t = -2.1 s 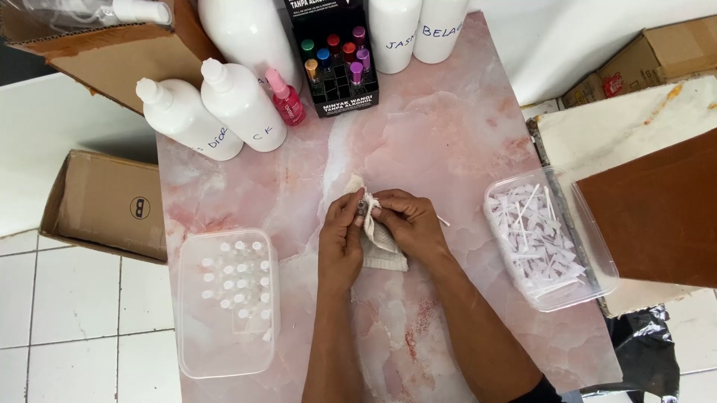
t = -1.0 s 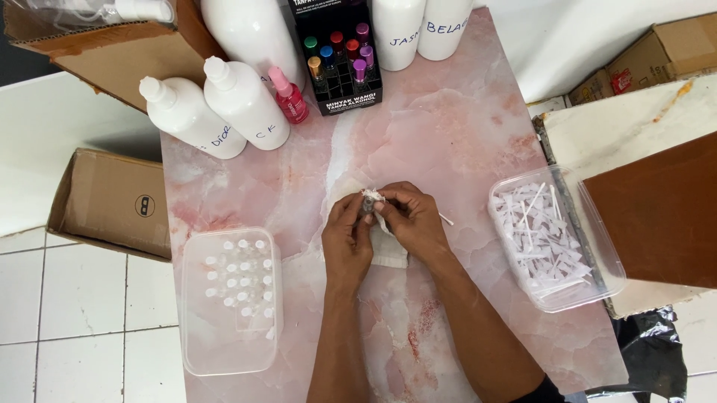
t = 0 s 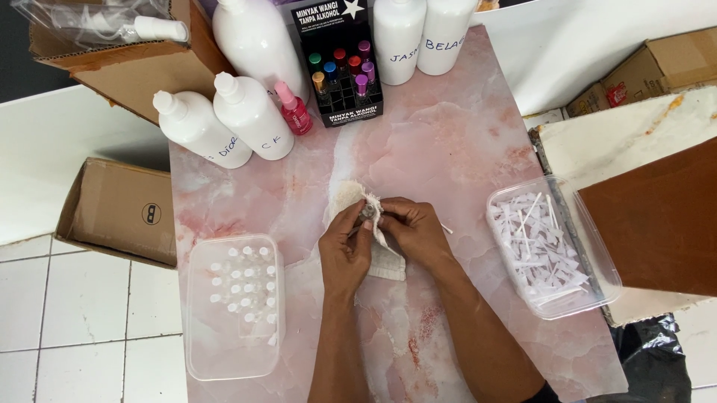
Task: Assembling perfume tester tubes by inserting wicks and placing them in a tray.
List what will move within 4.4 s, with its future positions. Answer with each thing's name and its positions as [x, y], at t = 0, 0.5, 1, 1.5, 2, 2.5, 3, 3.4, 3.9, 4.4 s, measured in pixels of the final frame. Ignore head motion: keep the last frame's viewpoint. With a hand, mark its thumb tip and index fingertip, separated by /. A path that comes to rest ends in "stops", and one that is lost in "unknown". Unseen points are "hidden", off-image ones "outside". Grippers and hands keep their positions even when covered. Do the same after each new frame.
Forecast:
left hand: [367, 221]/[364, 201] [369, 224]/[367, 200] [372, 223]/[364, 204] [378, 218]/[362, 199] [371, 223]/[365, 201] [376, 223]/[368, 210] [375, 222]/[363, 215] [372, 221]/[370, 217] [372, 215]/[357, 206] [365, 217]/[361, 193]
right hand: [374, 220]/[366, 208] [376, 220]/[369, 209] [377, 219]/[367, 212] [384, 215]/[365, 212] [382, 217]/[368, 209] [383, 220]/[378, 222] [369, 223]/[368, 212] [375, 211]/[371, 209] [373, 224]/[365, 211] [372, 221]/[362, 208]

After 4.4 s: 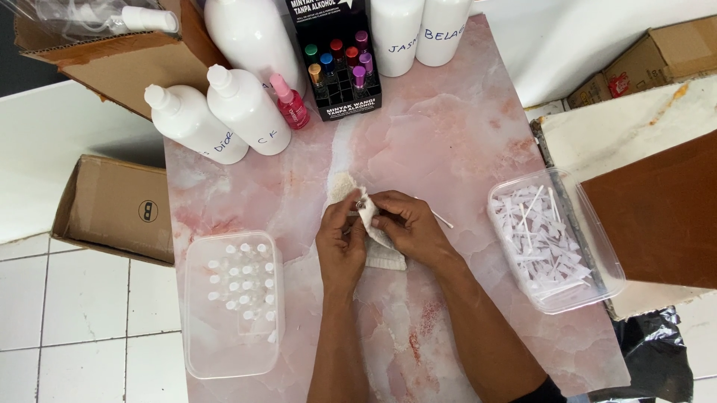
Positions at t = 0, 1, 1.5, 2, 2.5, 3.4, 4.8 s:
left hand: [362, 216]/[358, 191] [366, 216]/[354, 200] [374, 214]/[359, 200] [375, 217]/[360, 202] [381, 221]/[373, 208] [370, 218]/[361, 202] [363, 224]/[357, 211]
right hand: [369, 220]/[359, 207] [370, 217]/[358, 210] [380, 213]/[368, 209] [389, 203]/[372, 202] [376, 211]/[371, 203] [375, 216]/[369, 212] [374, 207]/[370, 209]

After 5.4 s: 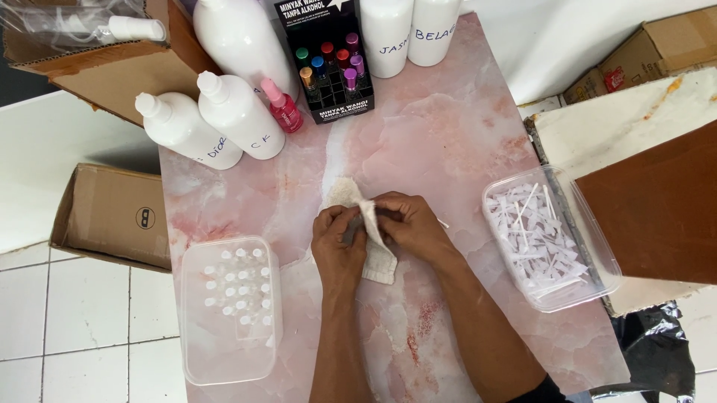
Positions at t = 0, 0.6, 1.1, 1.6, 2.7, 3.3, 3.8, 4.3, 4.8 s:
small clear glass vial: [355, 222] [350, 219] [345, 216] [337, 215] [344, 211] [350, 211] [353, 212] stops
left hand: [362, 224]/[359, 211] [357, 219]/[351, 200] [352, 217]/[346, 207] [342, 213]/[335, 209] [347, 211]/[340, 204] [344, 217]/[347, 203] [344, 218]/[344, 206] [365, 215]/[352, 198] [364, 219]/[355, 206]
right hand: [374, 219]/[361, 207] [362, 212]/[355, 207] [358, 224]/[355, 208] [387, 195]/[374, 185] [360, 219]/[352, 207] [364, 214]/[353, 207] [365, 214]/[363, 204] [362, 216]/[354, 203] [363, 219]/[351, 208]

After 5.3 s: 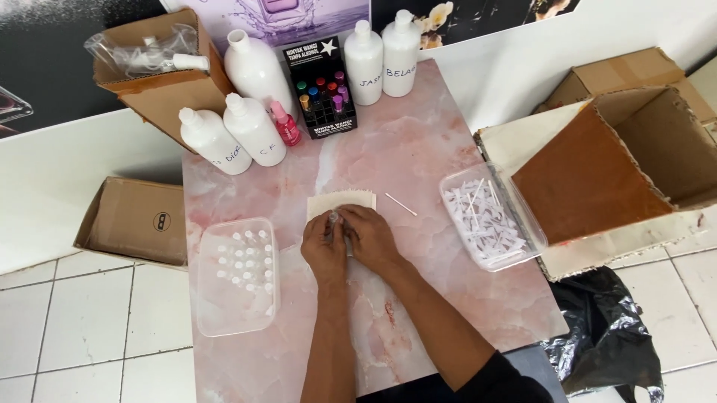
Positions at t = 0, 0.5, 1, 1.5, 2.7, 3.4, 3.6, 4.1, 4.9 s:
white cotton swab stick: [401, 204] [401, 204] [394, 203] [379, 184] [367, 189] [347, 203] stops
right hand: [347, 231]/[336, 213] [361, 216]/[354, 210] [399, 211]/[401, 210] [384, 194]/[385, 192] [369, 195]/[365, 187] [361, 197]/[348, 198] [359, 198]/[348, 199] [359, 201]/[345, 201] [351, 203]/[351, 194]

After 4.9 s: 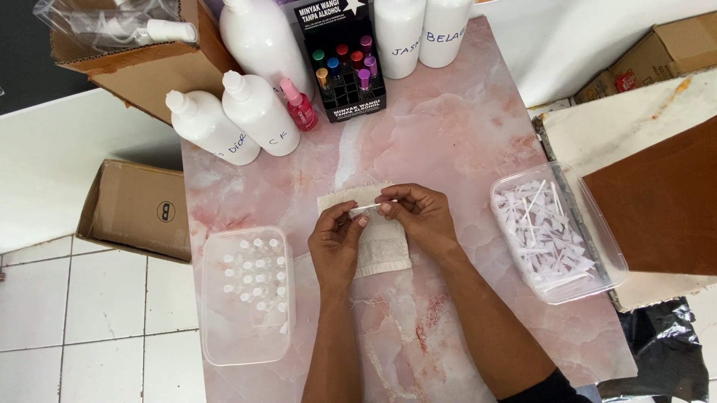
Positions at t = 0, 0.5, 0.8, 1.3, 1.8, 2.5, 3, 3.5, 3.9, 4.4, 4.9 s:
white cotton swab stick: [373, 206] [376, 208] [391, 200] [376, 204] [380, 204] [382, 201] [367, 209] [373, 211] stops
left hand: [365, 218]/[354, 204] [372, 219]/[360, 208] [374, 220]/[363, 209] [363, 217]/[354, 202] [364, 217]/[356, 201] [359, 217]/[357, 201] [360, 217]/[351, 202] [363, 218]/[358, 205] [360, 220]/[356, 205] [346, 210]/[358, 208] [361, 220]/[367, 209]
right hand: [381, 205]/[381, 194] [385, 197]/[386, 188] [411, 177]/[416, 173] [388, 204]/[378, 194] [383, 207]/[377, 199] [386, 198]/[388, 187] [382, 207]/[374, 208] [388, 202]/[382, 207] [388, 211]/[382, 212] stops

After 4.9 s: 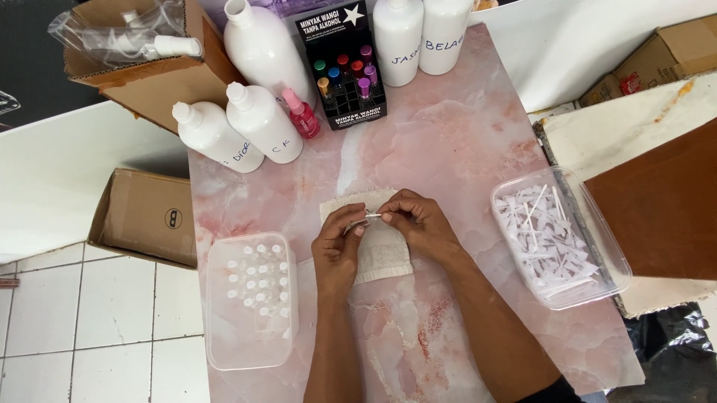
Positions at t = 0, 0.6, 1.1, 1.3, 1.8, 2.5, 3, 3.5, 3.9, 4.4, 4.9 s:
left hand: [359, 226]/[365, 214] [350, 218]/[366, 221] [357, 225]/[361, 211] [347, 222]/[355, 210] [330, 217]/[367, 232] [348, 223]/[357, 212] [333, 218]/[365, 218] [352, 223]/[355, 209] [353, 219]/[369, 222] [360, 226]/[362, 216] [342, 218]/[361, 215]

